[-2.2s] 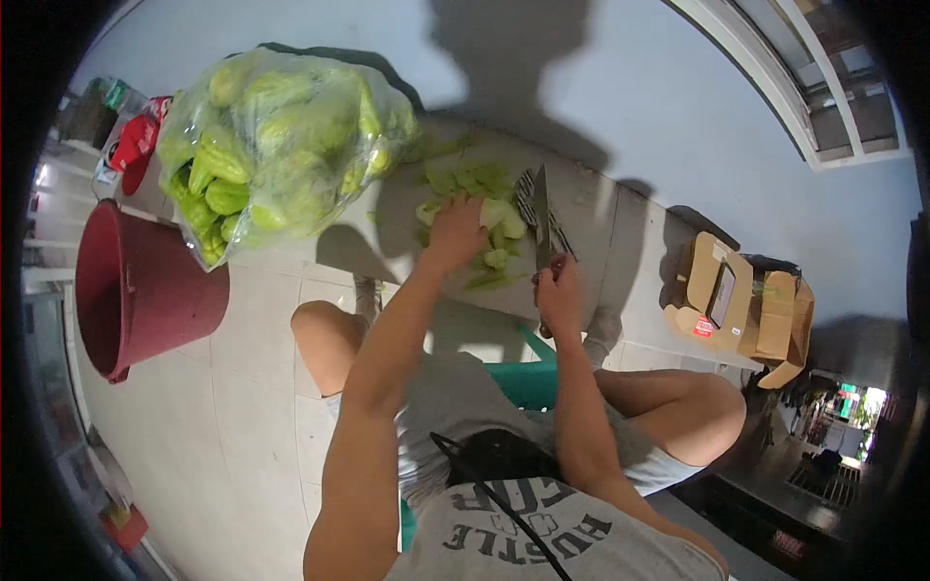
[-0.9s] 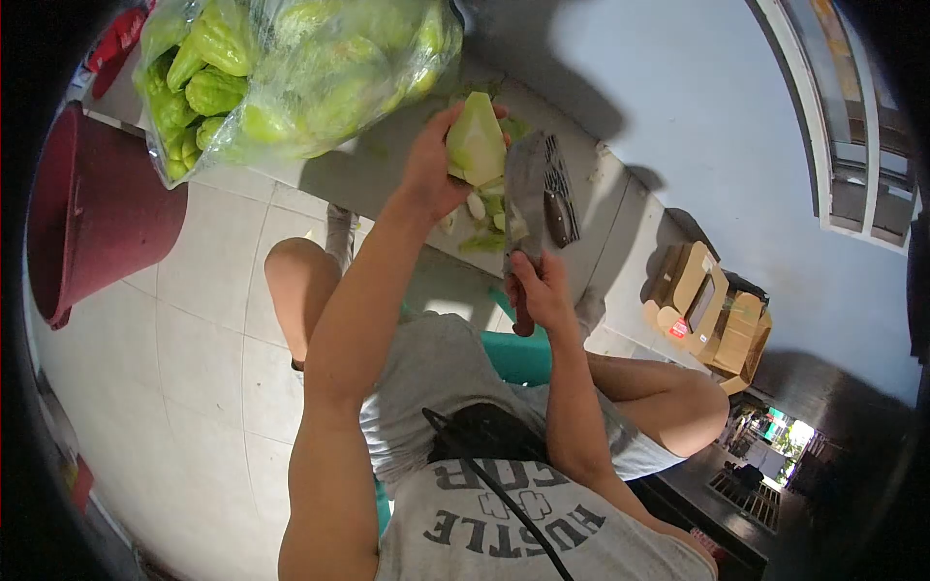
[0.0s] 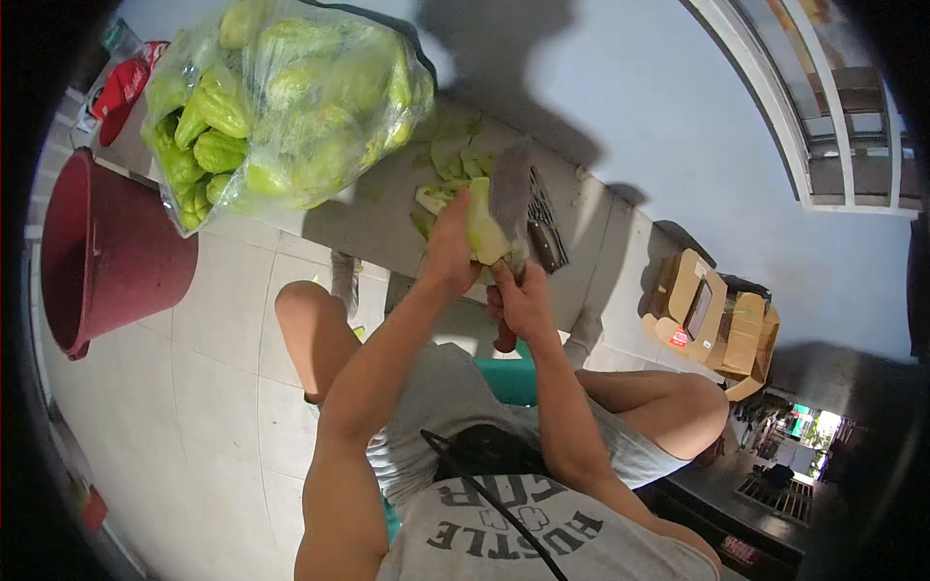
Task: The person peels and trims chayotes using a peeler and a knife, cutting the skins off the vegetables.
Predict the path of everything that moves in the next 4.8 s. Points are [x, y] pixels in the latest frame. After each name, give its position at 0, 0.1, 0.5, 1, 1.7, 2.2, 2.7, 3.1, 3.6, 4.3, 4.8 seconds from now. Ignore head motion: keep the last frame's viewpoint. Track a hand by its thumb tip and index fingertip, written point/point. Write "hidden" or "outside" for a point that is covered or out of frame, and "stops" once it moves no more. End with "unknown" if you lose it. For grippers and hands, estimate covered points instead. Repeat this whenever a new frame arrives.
large knife with reddish-brown handle: [510, 225] [511, 223] [514, 224] [457, 253] [443, 254] [442, 258] [438, 250] [430, 232] [419, 221] [451, 217] [528, 243]
peeled chayote half: [484, 222] [483, 222] [475, 218] [425, 191] [421, 192] [410, 191] [420, 195] [428, 202] [424, 198] [438, 186] [476, 201]
left hand: [460, 188]/[482, 192] [459, 188]/[483, 192] [451, 176]/[482, 184] [376, 169]/[424, 165] [365, 169]/[421, 165] [358, 169]/[410, 166] [366, 173]/[423, 171] [375, 177]/[428, 177] [377, 173]/[420, 172] [417, 165]/[444, 157] [449, 165]/[493, 165]
right hand: [494, 260]/[495, 278] [493, 260]/[494, 275] [501, 260]/[500, 272] [479, 297]/[481, 283] [474, 306]/[477, 292] [473, 306]/[475, 293] [466, 295]/[470, 283] [463, 284]/[463, 269] [454, 275]/[457, 260] [458, 252]/[465, 245] [514, 277]/[518, 297]

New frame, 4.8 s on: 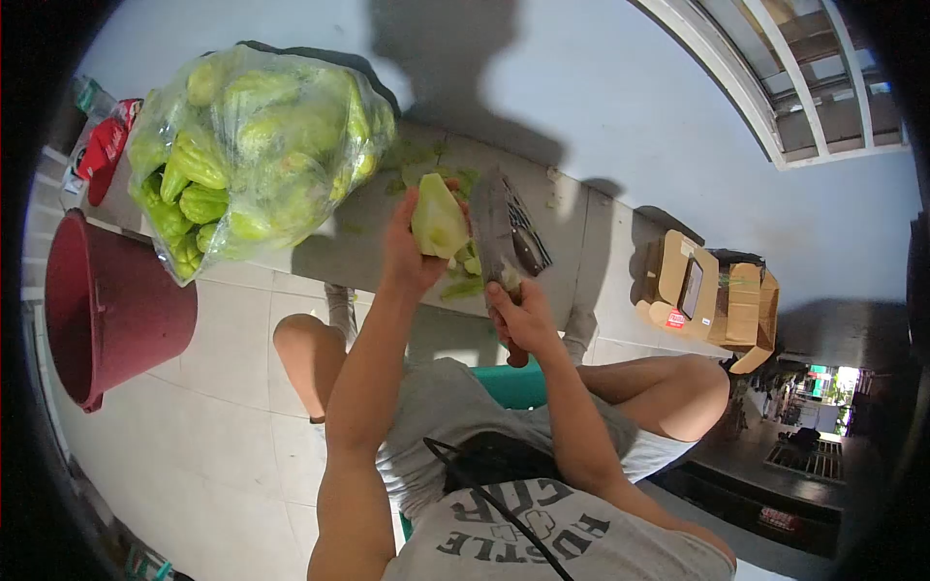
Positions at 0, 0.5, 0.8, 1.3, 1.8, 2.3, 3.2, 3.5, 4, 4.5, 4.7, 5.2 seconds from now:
large knife with reddish-brown handle: [497, 250] [496, 253] [489, 237] [492, 233] [499, 226] [504, 225] [480, 227] [484, 221] [478, 212] stops
peeled chayote half: [439, 218] [451, 224] [467, 241] [475, 232] [469, 216] [427, 200] [445, 214] [450, 220] [450, 218] [452, 226] stops
left hand: [409, 188]/[451, 181] [423, 193]/[462, 191] [436, 211]/[461, 206] [455, 202]/[460, 198] [454, 195]/[447, 185] [397, 175]/[436, 170] [418, 199]/[439, 195] [421, 195]/[449, 192] [422, 194]/[453, 191] [426, 198]/[455, 197] stops
right hand: [488, 284]/[496, 303] [484, 286]/[495, 311] [475, 274]/[482, 296] [478, 258]/[486, 279] [480, 248]/[481, 271] [496, 235]/[506, 256] [470, 259]/[478, 287] [471, 250]/[470, 280] [463, 244]/[469, 270] [462, 248]/[475, 270] [462, 249]/[474, 286] [458, 239]/[467, 276]

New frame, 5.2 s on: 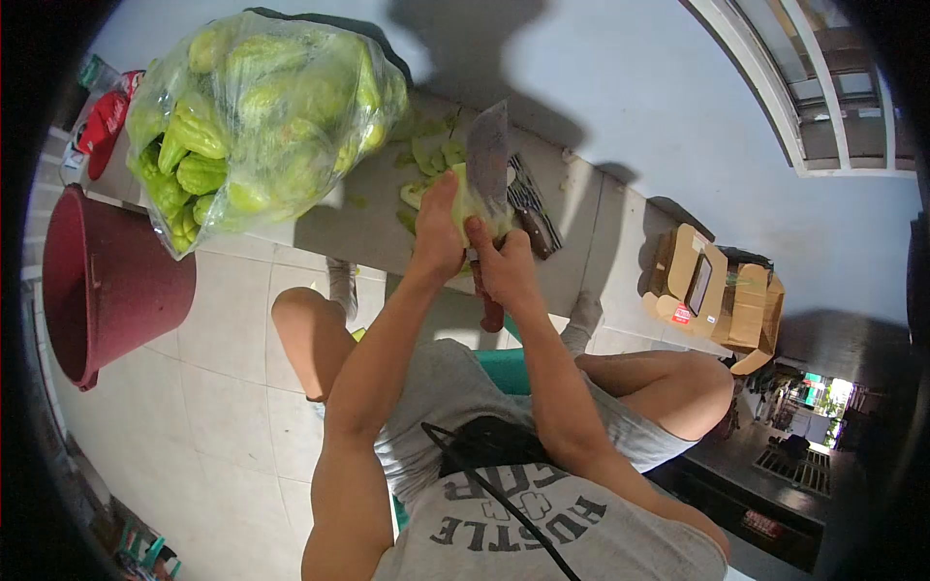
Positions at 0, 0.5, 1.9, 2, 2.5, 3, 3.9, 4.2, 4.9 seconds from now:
large knife with reddish-brown handle: [490, 196] [490, 194] [430, 237] [427, 234] [433, 209] [457, 226] [533, 203] [521, 161] [509, 166]
peeled chayote half: [465, 203] [466, 203] [407, 184] [405, 182] [404, 183] [410, 188] [416, 183] [448, 186] [438, 193]
left hand: [443, 176]/[467, 176] [459, 177]/[454, 171] [372, 165]/[405, 156] [367, 166]/[402, 157] [376, 161]/[413, 158] [379, 159]/[419, 151] [383, 157]/[420, 150] [420, 164]/[453, 164] [401, 164]/[439, 162]
right hand: [470, 219]/[477, 258] [473, 222]/[481, 244] [454, 277]/[462, 265] [455, 276]/[460, 262] [452, 251]/[458, 247] [460, 263]/[466, 275] [487, 235]/[487, 255] [453, 220]/[477, 190] [444, 234]/[469, 196]

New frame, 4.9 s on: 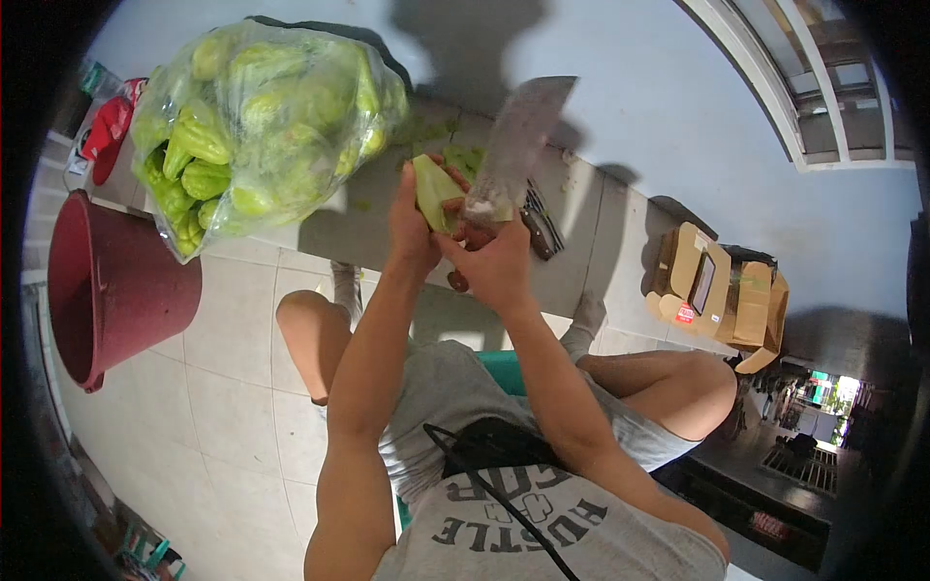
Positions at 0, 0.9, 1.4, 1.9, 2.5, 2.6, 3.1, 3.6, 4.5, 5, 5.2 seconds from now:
large knife with reddish-brown handle: [506, 167] [578, 178] [521, 211] [553, 224] [561, 221] [559, 222] [542, 225] [526, 230] [533, 198] [512, 200] [503, 198]
peeled chayote half: [437, 195] [422, 194] [188, 320] [51, 330] hidden hidden hidden hidden hidden hidden hidden
whole green chayote: [202, 134] [202, 134] [202, 134] [202, 134] [202, 134] [202, 134] [202, 134] [200, 137] [468, 231] [453, 229] [454, 222]
left hand: [401, 167]/[437, 165] [390, 171]/[421, 154] [162, 316]/[175, 284] unknown
right hand: [443, 235]/[467, 197] [526, 201]/[554, 184] [515, 222]/[521, 231] [518, 239]/[533, 241] [528, 243]/[545, 233] [525, 247]/[540, 238] [519, 250]/[529, 250] [505, 254]/[513, 249] [477, 276]/[525, 241] [466, 272]/[512, 247] [470, 266]/[505, 253]

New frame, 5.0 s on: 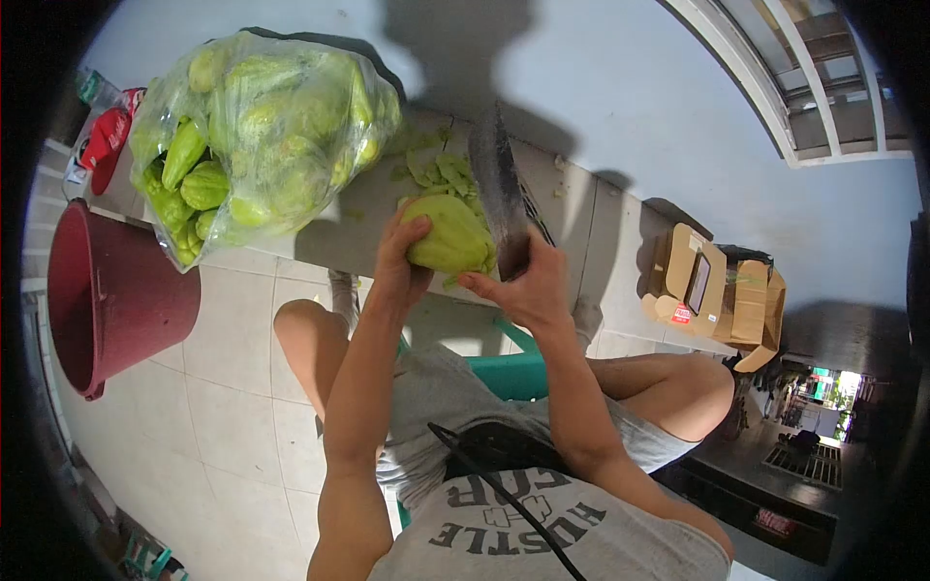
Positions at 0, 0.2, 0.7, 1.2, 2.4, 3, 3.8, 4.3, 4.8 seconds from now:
large knife with reddish-brown handle: [503, 206] [494, 205] [503, 202] [525, 198] [450, 212] [432, 225] [422, 229] [482, 192] [503, 194]
whole green chayote: [446, 235] [446, 229] [443, 214] [440, 240] [419, 253] [420, 261] [439, 238] [443, 221] [431, 250]
left hand: [423, 221]/[438, 199] [422, 219]/[435, 196] [405, 200]/[428, 190] [388, 210]/[432, 204] [398, 210]/[426, 213] [397, 212]/[427, 216] [410, 205]/[432, 209] [429, 208]/[430, 195] [392, 243]/[432, 231]
right hand: [459, 277]/[503, 252] [462, 271]/[497, 258] [478, 242]/[483, 256] [535, 201]/[514, 222] [426, 297]/[469, 246] [427, 302]/[462, 253] [440, 277]/[459, 257] [484, 219]/[487, 253] [506, 194]/[498, 218]

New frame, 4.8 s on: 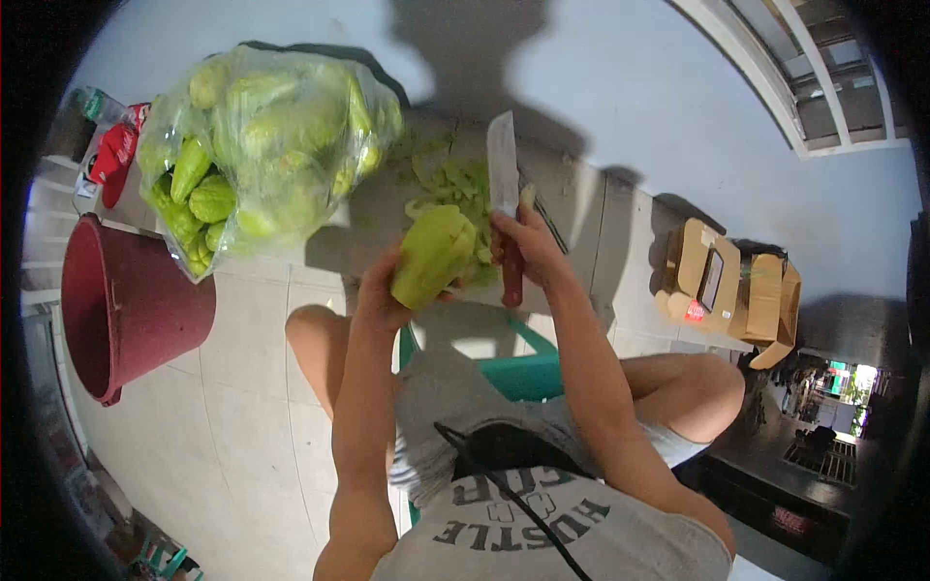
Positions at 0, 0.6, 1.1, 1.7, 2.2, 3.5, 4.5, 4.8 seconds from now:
large knife with reddish-brown handle: [506, 196] [436, 243] [500, 228] [485, 234] [452, 250] [518, 230] [452, 243] [447, 238]
whole green chayote: [433, 256] [436, 238] [442, 245] [443, 246] [442, 247] [433, 195] [439, 228] [439, 227]
left hand: [394, 251]/[435, 236] [431, 261]/[436, 230] [442, 279]/[444, 221] [440, 281]/[438, 225] [442, 283]/[441, 226] [437, 211]/[427, 171] [414, 205]/[444, 199] [402, 210]/[437, 202]
right hand: [508, 197]/[501, 221] [484, 261]/[496, 247] [515, 252]/[523, 239] [497, 254]/[508, 244] [499, 256]/[506, 247] [541, 271]/[552, 262] [493, 261]/[505, 252] [499, 257]/[504, 247]

